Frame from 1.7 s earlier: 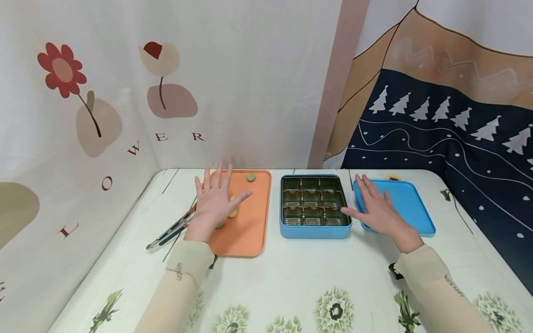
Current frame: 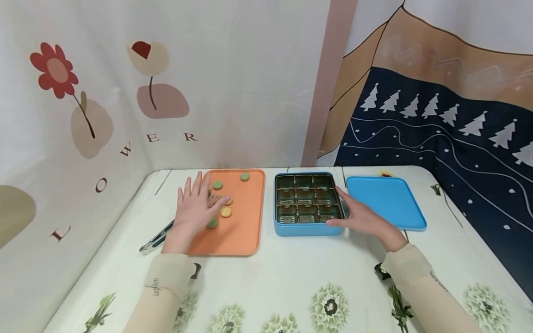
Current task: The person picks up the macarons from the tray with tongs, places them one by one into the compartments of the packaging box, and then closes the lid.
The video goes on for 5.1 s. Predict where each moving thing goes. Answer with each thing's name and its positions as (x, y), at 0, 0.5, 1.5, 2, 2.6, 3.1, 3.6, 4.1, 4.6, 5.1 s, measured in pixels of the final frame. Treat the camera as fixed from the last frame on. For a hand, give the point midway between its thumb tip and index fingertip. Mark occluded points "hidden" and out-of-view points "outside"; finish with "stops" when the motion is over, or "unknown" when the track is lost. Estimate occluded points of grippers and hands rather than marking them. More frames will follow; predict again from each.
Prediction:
metal tongs: (164, 233) (164, 233) (164, 233) (164, 233) (190, 212) (191, 212) (188, 207) (184, 209) (185, 220) (187, 231)
left hand: (210, 185) (195, 188) (172, 203) (170, 209) (174, 220) (175, 221) (170, 219) (166, 220) (167, 228) (166, 237)

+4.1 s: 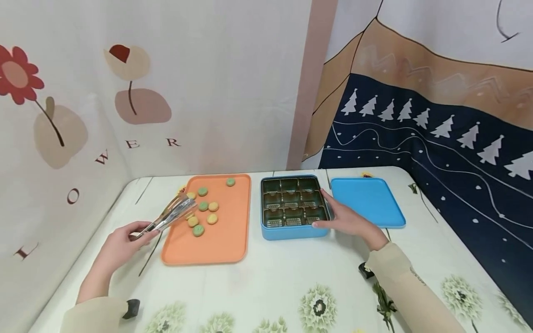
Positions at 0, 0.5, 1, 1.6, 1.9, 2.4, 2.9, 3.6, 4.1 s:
metal tongs: (168, 216) (169, 228) (172, 240) (174, 241) (175, 237) (173, 233) (179, 232) (188, 227) (195, 223)
left hand: (149, 229) (150, 237) (149, 246) (150, 249) (149, 248) (148, 244) (151, 241) (161, 233) (169, 230)

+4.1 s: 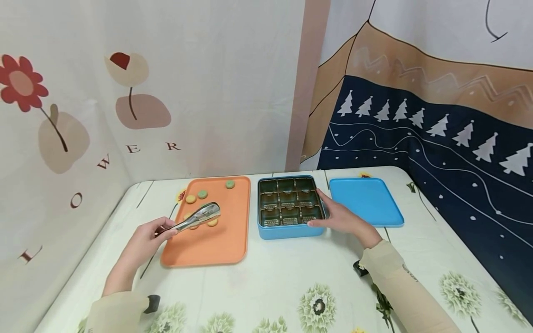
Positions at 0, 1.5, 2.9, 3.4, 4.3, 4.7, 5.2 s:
metal tongs: (192, 220) (215, 213) (237, 215) (244, 214) stops
left hand: (170, 232) (192, 223) (216, 223) (222, 222) stops

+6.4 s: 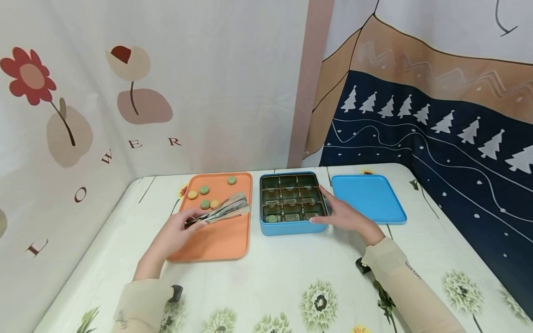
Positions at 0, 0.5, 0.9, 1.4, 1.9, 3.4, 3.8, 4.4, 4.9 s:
metal tongs: (222, 212) (207, 216) (199, 218) (190, 220) (190, 222) (196, 226) (196, 223) (201, 218) (206, 215)
yellow macaron: hidden hidden hidden (215, 217) (215, 217) (215, 218) (216, 215) (221, 210) (226, 207)
left hand: (200, 219) (185, 224) (178, 227) (169, 229) (169, 232) (174, 237) (174, 234) (179, 229) (182, 224)

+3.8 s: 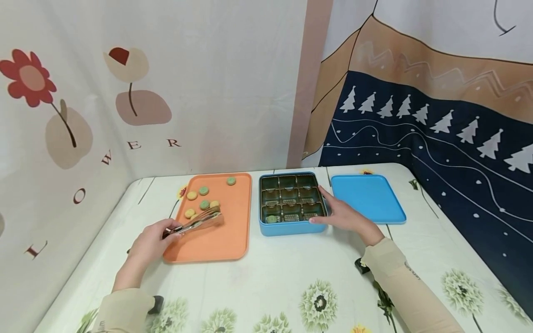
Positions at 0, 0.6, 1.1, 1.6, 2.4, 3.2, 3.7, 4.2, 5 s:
metal tongs: (196, 224) (200, 219) (206, 216) (212, 213) (222, 212) (229, 212) (237, 212) (244, 209) (258, 211)
yellow macaron: (216, 216) (220, 210) (226, 207) (232, 205) (242, 203) (248, 205) (256, 204) (264, 201) (278, 204)
left hand: (173, 235) (178, 230) (182, 225) (189, 222) (199, 220) (207, 220) (213, 219) (221, 218) (234, 218)

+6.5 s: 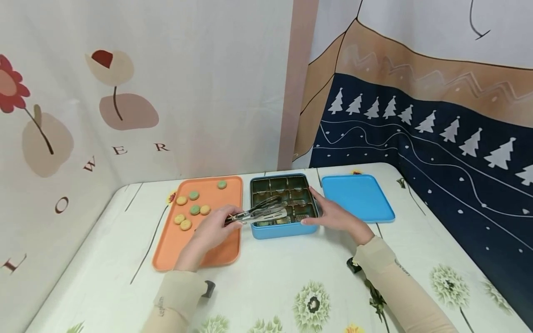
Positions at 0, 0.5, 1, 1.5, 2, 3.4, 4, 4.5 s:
metal tongs: (258, 213) (244, 212) (222, 212) (197, 215) (181, 221) (166, 231) (168, 236) (169, 238)
left hand: (236, 219) (222, 219) (200, 220) (176, 224) (160, 230) (145, 242) (145, 248) (145, 250)

